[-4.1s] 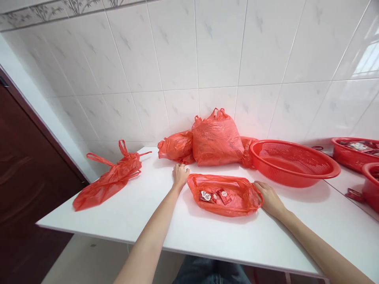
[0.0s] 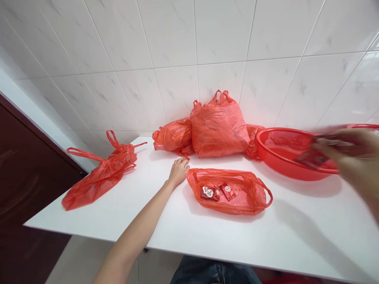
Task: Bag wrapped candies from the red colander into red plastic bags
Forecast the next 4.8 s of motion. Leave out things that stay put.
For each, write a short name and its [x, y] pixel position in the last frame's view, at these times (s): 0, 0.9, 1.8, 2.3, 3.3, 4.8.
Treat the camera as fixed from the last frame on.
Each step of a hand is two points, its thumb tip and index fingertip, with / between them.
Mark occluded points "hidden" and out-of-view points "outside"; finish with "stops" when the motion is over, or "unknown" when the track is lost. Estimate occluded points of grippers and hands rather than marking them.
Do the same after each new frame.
red plastic bag: [227, 192] [227, 192] [228, 180] [225, 180] [235, 182] [229, 190]
dark red candy packet: hidden [224, 192] [230, 182] [223, 181] hidden hidden
left hand: [187, 166]/[190, 164] [186, 163]/[189, 163] [188, 164]/[191, 153] [203, 170]/[197, 168] [212, 146]/[201, 154] [234, 117]/[221, 133]

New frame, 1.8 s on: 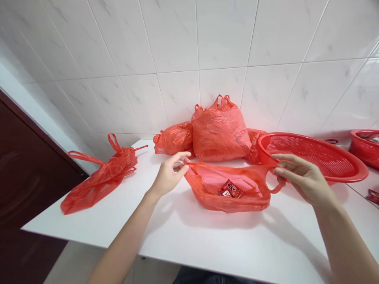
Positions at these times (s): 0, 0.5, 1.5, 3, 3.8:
red plastic bag: [229, 188] [226, 187] [233, 189] [227, 194] [232, 202]
dark red candy packet: [232, 189] [224, 188] hidden hidden hidden
left hand: [188, 169]/[191, 158] [203, 176]/[197, 174] [213, 153]/[202, 160] [236, 126]/[222, 141] [248, 137]/[245, 145]
right hand: [274, 170]/[269, 159] [269, 164]/[264, 149] [282, 168]/[287, 175] [245, 154]/[234, 158] [228, 161]/[237, 172]

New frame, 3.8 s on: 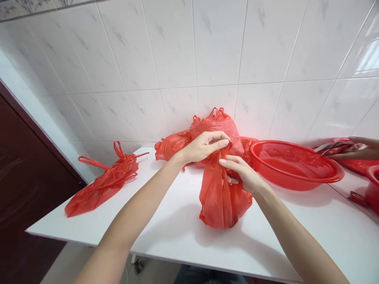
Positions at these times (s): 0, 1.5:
left hand: [232, 142]/[232, 148] [219, 159]/[219, 164]
right hand: [219, 161]/[227, 171] [222, 166]/[218, 167]

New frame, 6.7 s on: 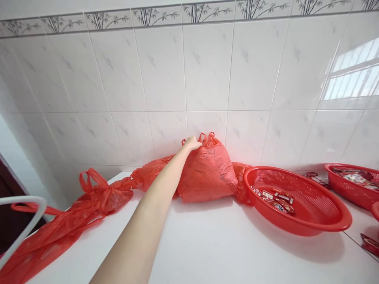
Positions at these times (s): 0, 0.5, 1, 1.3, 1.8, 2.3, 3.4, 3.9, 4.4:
red plastic bag: [203, 141] [196, 117] [217, 196] [218, 239] [213, 222] [211, 224] [200, 215] [207, 232] [207, 237]
left hand: [200, 146]/[199, 144] [187, 109]/[192, 111] [213, 232]/[224, 223] outside [214, 244]/[215, 246] [193, 221]/[198, 204] unknown

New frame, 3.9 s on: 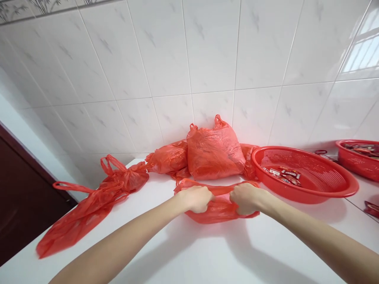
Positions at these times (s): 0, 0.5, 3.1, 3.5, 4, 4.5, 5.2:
red plastic bag: [218, 204] [218, 208] [227, 210] [227, 210] [227, 210] [228, 213] [225, 209]
handful of wrapped candies: [285, 175] [285, 175] hidden hidden [284, 154] [215, 203] [213, 208]
left hand: [201, 203]/[210, 205] [192, 215]/[199, 206] [185, 231]/[190, 235] [185, 230]/[192, 235] [191, 229]/[198, 234] [190, 212]/[197, 200] [198, 214]/[200, 193]

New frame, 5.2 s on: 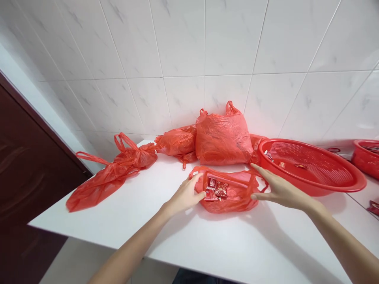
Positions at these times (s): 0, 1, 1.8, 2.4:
red plastic bag: [228, 192] [236, 182] stops
left hand: [203, 193]/[206, 175] [212, 137]/[216, 135] [240, 136]/[239, 130] [237, 143]/[244, 144]
right hand: [250, 192]/[247, 165] [272, 138]/[270, 132] [242, 155]/[237, 148] [236, 163]/[232, 158]

